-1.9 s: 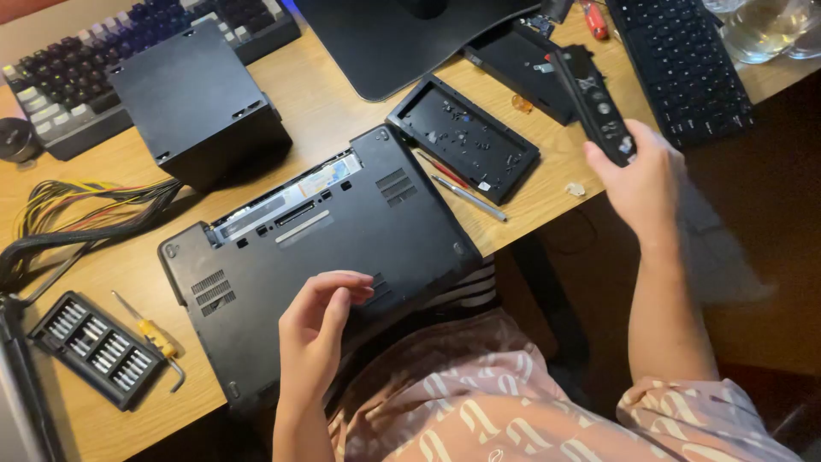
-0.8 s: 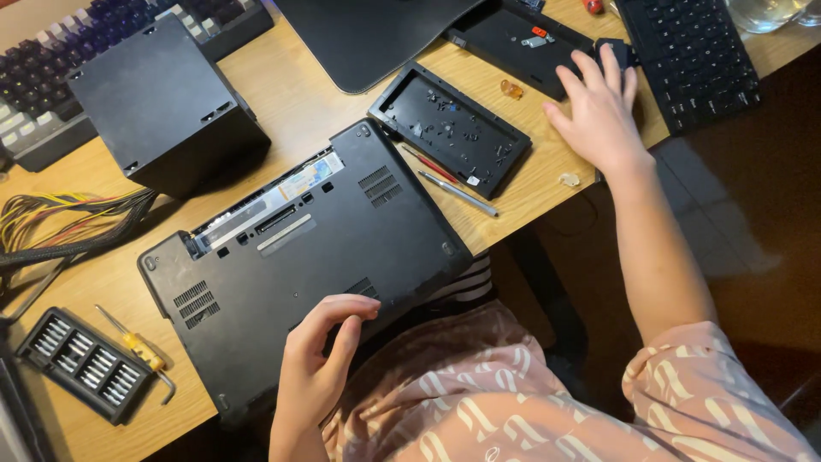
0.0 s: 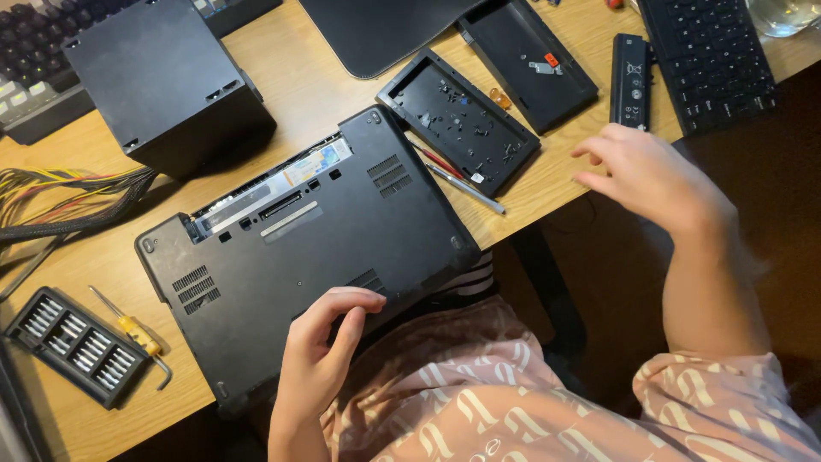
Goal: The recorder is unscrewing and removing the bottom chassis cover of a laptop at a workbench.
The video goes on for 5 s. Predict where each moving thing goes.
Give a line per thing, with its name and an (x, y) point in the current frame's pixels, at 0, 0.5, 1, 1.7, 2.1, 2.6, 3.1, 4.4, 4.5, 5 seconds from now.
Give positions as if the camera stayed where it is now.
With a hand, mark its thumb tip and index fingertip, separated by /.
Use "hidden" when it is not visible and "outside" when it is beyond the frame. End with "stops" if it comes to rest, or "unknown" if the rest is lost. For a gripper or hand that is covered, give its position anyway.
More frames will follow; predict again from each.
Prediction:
small whitish stone-like piece: (572, 173) (517, 130) (450, 90) (370, 42) stops
small amber stone-like piece: (500, 98) (500, 98) (500, 98) (500, 98) (495, 103) (501, 109) (400, 34) (384, 8) stops
silver precision screwdriver: (467, 190) (467, 190) (467, 190) (467, 190) (467, 190) (467, 190) (467, 190) (495, 165) (473, 183) (399, 304)
left hand: (361, 311)/(372, 305) (363, 314)/(375, 306) (352, 320)/(365, 311) (351, 320)/(366, 313) (351, 318)/(366, 313) (357, 305)/(352, 283) (353, 298)/(339, 256) (303, 339)/(293, 327) (320, 329)/(312, 314) (350, 316)/(348, 310)
right hand: (576, 174)/(579, 152) (520, 134)/(523, 118) (360, 42)/(366, 34) (510, 119)/(507, 111) (528, 131)/(500, 112) (503, 121)/(499, 104) (407, 38)/(402, 25) (495, 192)/(514, 193) (474, 212)/(477, 201) (397, 319)/(385, 290)

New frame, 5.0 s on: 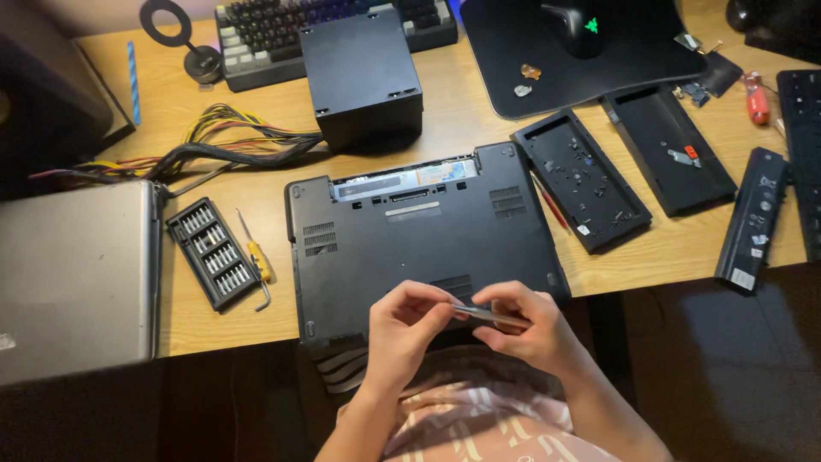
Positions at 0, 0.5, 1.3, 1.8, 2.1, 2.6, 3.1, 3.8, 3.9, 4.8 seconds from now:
silver precision screwdriver: (488, 314) (479, 301) (450, 246) (435, 216) (422, 240) (414, 251) (297, 174) (284, 181) (283, 180) (284, 168)
left hand: (447, 307)/(447, 301) (460, 300)/(460, 287) (365, 265)/(352, 248) (377, 273)/(363, 256) (413, 292)/(402, 276) (376, 283)/(367, 267) (369, 273)/(355, 252) (367, 271)/(355, 253) (369, 272)/(356, 254) (312, 170)/(317, 164)
right hand: (481, 328)/(479, 298) (490, 303)/(490, 293) (462, 248)/(459, 234) (450, 212)/(442, 206) (442, 232)/(438, 222) (451, 244)/(446, 230) (309, 173)/(315, 161) (294, 164)/(299, 156) (292, 163)/(289, 150) (275, 153)/(300, 154)

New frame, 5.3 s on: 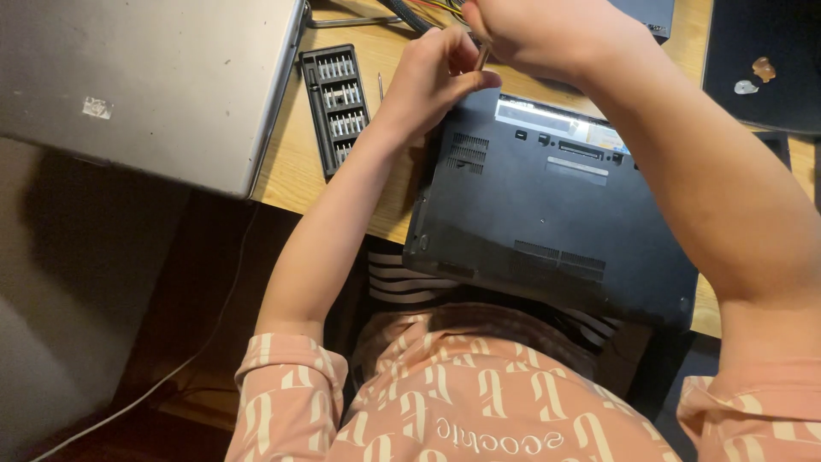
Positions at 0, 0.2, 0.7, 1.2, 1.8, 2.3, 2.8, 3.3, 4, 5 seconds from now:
silver precision screwdriver: (484, 54) (483, 45) hidden hidden hidden hidden (502, 72) (607, 137) (671, 308) (662, 339)
left hand: (493, 79)/(470, 64) (488, 76)/(483, 71) (493, 79)/(489, 60) (491, 71)/(479, 60) (487, 76)/(491, 61) (482, 76)/(484, 66) (478, 96)/(480, 84) (485, 78)/(474, 72) (633, 276)/(623, 289) (610, 304)/(609, 307)
right hand: (463, 35)/(487, 29) (473, 46)/(476, 27) (462, 39)/(471, 15) (472, 42)/(486, 2) (491, 48)/outside (471, 46)/(477, 10) (503, 81)/(477, 60) (628, 144)/(605, 123) (628, 301)/(648, 291) (625, 313)/(647, 309)

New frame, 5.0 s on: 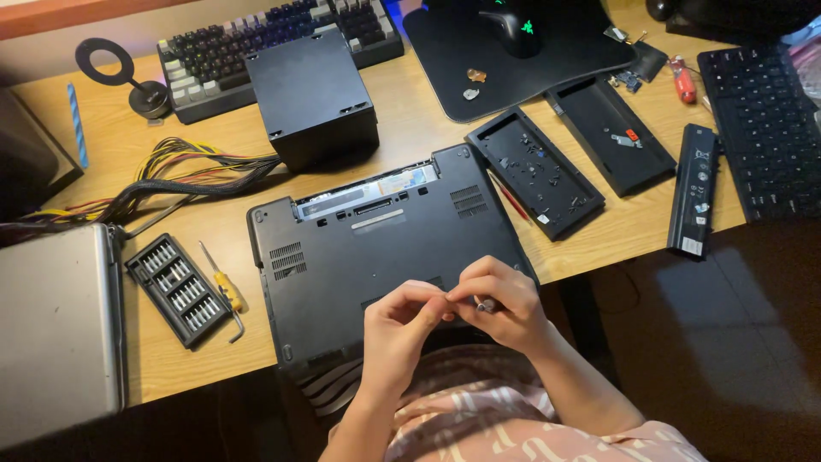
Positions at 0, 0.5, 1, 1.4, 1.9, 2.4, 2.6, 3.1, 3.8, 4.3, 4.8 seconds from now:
silver precision screwdriver: (482, 304) (554, 199) (549, 108) (471, 289) (475, 291) (501, 202) (495, 164) (485, 152) (484, 141) (480, 140) (477, 140)
left hand: (441, 302)/(445, 303) (382, 267)/(383, 285) (401, 273)/(396, 272) (439, 296)/(432, 284) (435, 306)/(435, 290) (448, 308)/(438, 272) (454, 317)/(442, 274) (452, 313)/(440, 272) (463, 302)/(443, 255) (479, 260)/(465, 249) (476, 258)/(461, 251)
right hand: (450, 302)/(455, 290) (529, 195)/(534, 192) (537, 114)/(540, 110) (468, 298)/(459, 283) (472, 302)/(470, 292) (498, 211)/(497, 196) (497, 167)/(497, 157) (490, 152)/(493, 141) (488, 136)/(495, 127) (480, 137)/(493, 121) (478, 138)/(496, 122)

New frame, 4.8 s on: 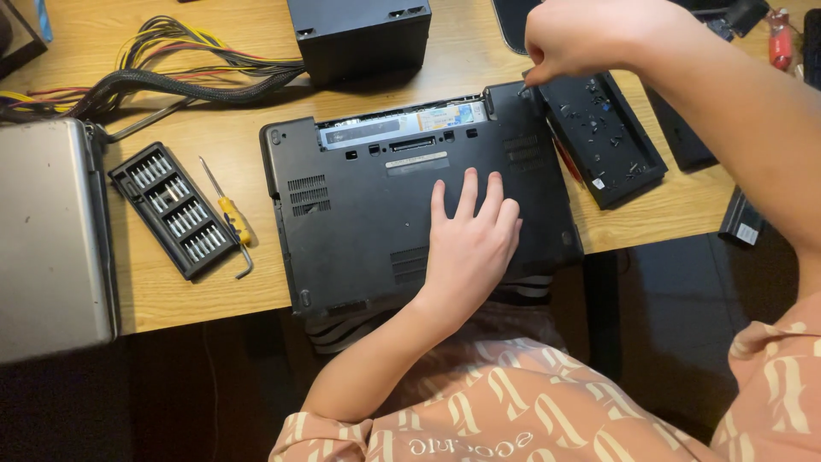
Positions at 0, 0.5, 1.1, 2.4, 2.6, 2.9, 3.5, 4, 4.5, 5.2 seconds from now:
silver precision screwdriver: (527, 83) (531, 83) (532, 85) (509, 247) (497, 248) (491, 250) (485, 249) (498, 256) (491, 256) (480, 253)
left hand: (516, 222)/(501, 213) (515, 223)/(502, 215) (517, 227)/(501, 215) (472, 237)/(471, 230) (473, 244)/(468, 242) (471, 245)/(464, 248) (460, 248)/(455, 245) (459, 238)/(435, 262) (455, 246)/(442, 256) (453, 242)/(445, 246)
right hand: (530, 82)/(555, 64) (528, 73)/(559, 66) (537, 83)/(556, 70) (497, 260)/(497, 235) (504, 240)/(499, 239) (492, 248)/(489, 244) (487, 254)/(482, 243) (485, 265)/(481, 249) (482, 267)/(482, 247) (478, 258)/(474, 243)

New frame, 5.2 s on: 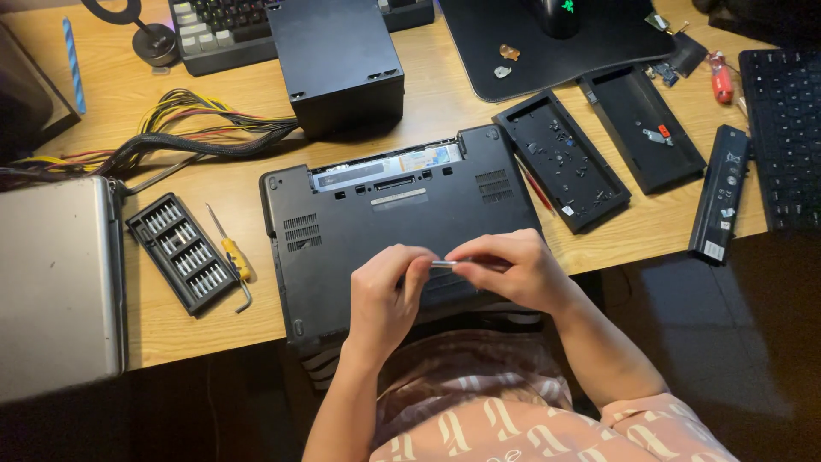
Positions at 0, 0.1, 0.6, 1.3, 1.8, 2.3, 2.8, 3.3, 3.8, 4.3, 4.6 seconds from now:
silver precision screwdriver: (459, 264) (457, 260) (459, 256) (519, 203) (449, 254) (441, 300) (425, 267) (412, 266) stops
left hand: (434, 255)/(427, 260) (438, 259)/(434, 256) (419, 253)/(428, 264) (389, 310)/(375, 275) (403, 301)/(384, 259) (426, 308)/(421, 300) (135, 273)/(124, 258) (183, 236)/(176, 245) (183, 256)/(171, 232) (181, 261)/(170, 233) (195, 249)/(181, 240)
right hand: (459, 269)/(454, 256) (465, 256)/(460, 257) (466, 260)/(458, 253) (497, 227)/(488, 198) (445, 261)/(432, 256) (449, 304)/(429, 282) (426, 269)/(411, 262) (416, 274)/(398, 263) (418, 270)/(400, 259) stops

